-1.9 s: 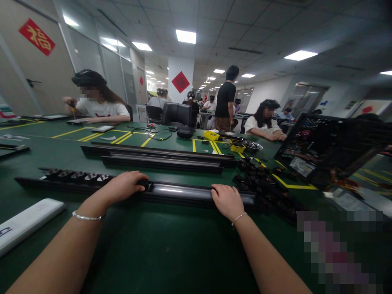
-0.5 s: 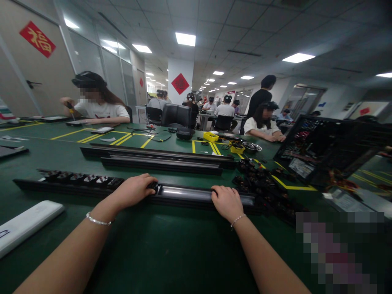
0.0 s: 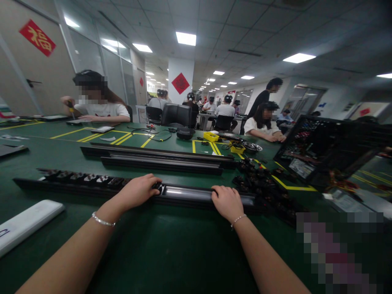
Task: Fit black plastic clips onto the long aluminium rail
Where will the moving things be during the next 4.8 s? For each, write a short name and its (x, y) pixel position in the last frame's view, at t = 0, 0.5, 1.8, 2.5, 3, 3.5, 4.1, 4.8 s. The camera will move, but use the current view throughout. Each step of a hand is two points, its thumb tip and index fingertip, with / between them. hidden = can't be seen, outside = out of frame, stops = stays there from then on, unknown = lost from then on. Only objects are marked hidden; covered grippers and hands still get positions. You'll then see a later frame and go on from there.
black plastic clip with metal plate: (160, 188) (162, 188) (165, 188) (167, 189) (167, 189) (167, 190) (167, 190) (170, 189)
left hand: (158, 190)/(161, 182) (160, 191)/(163, 182) (164, 192)/(165, 179) (169, 202)/(166, 180) (170, 202)/(166, 180) (170, 201)/(168, 182) (171, 201)/(168, 182) (174, 200)/(170, 180)
right hand: (215, 192)/(212, 190) (215, 192)/(212, 189) (215, 192)/(212, 190) (215, 192)/(212, 190) (215, 192)/(212, 190) (219, 191)/(216, 190) (257, 192)/(253, 194) (228, 184)/(224, 182)

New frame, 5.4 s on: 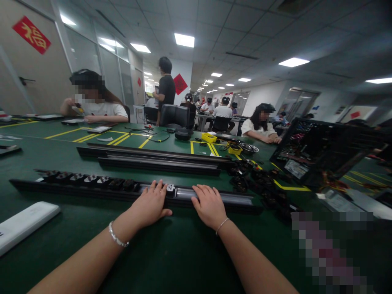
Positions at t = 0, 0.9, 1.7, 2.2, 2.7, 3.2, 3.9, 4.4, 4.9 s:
black plastic clip with metal plate: (171, 189) (176, 190) (177, 190) (178, 191) (179, 190) (179, 191) (183, 191) (187, 191) (187, 190)
left hand: (170, 211)/(167, 186) (174, 212)/(175, 188) (174, 206)/(176, 191) (175, 203)/(177, 187) stops
right hand: (193, 197)/(192, 187) (193, 197)/(192, 187) (175, 191)/(176, 187) (175, 192)/(176, 189) (179, 192)/(178, 188) (179, 192)/(176, 189) (183, 192)/(181, 190) (185, 192)/(185, 190) (186, 192)/(186, 189)

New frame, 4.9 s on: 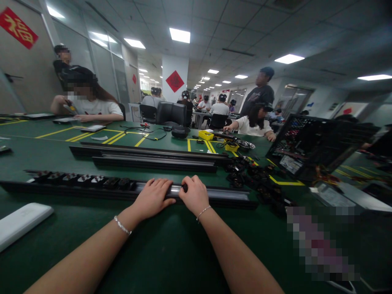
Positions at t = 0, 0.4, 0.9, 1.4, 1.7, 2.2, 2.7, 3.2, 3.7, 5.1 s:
black plastic clip with metal plate: (184, 187) (185, 187) (184, 187) (185, 187) (187, 187) (192, 186) (193, 186) (195, 185) (203, 186) (205, 187)
right hand: (183, 189)/(183, 186) (183, 189)/(182, 186) (183, 189)/(182, 186) (185, 189)/(184, 186) (187, 189)/(187, 185) (191, 189)/(192, 183) (193, 189)/(192, 185) (195, 190)/(194, 184) (203, 190)/(202, 185) (206, 190)/(202, 185)

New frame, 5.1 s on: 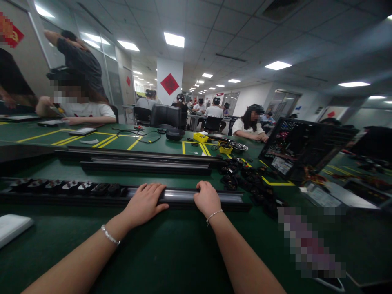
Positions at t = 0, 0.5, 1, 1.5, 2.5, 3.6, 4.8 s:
black plastic clip with metal plate: (199, 190) (204, 191) (205, 191) (206, 191) (209, 191) (217, 191) (222, 190)
right hand: (200, 194)/(196, 189) (202, 193)/(204, 186) (203, 194)/(206, 185) (204, 194)/(206, 185) (208, 194)/(210, 186) (215, 194)/(215, 185) (222, 194)/(220, 182)

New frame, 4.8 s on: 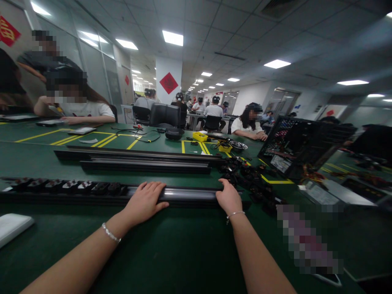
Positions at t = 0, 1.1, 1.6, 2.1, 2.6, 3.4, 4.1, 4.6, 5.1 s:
black plastic clip with metal plate: (222, 189) (227, 189) (229, 190) (230, 190) (235, 188) (238, 189) (242, 190) (247, 191) (251, 191)
right hand: (221, 192)/(220, 181) (225, 192)/(227, 184) (226, 192)/(228, 185) (227, 193)/(229, 185) (232, 193)/(233, 184) (233, 193)/(239, 185) (237, 193)/(242, 185) (242, 194)/(244, 188) (246, 193)/(249, 189)

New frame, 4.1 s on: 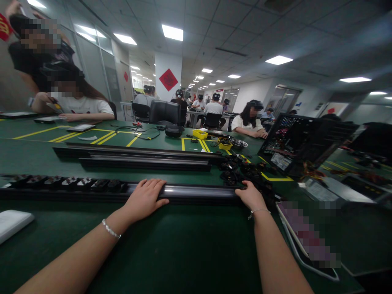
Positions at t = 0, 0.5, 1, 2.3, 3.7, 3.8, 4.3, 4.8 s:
black plastic clip with metal plate: (242, 187) (247, 188) (251, 188) (252, 182) hidden hidden hidden hidden
black plastic clip: (122, 186) (122, 186) (122, 186) (114, 184) (125, 185) (125, 185) (129, 186) (130, 186)
left hand: (168, 200)/(166, 183) (168, 199)/(167, 183) (168, 199)/(166, 183) (111, 188)/(117, 178) (123, 188)/(130, 180) (123, 188)/(130, 180) (127, 188)/(133, 180) (129, 189)/(134, 179)
right hand: (237, 190)/(242, 183) (242, 191)/(244, 186) (246, 191)/(249, 186) (254, 185)/(249, 179) (216, 185)/(212, 187) stops

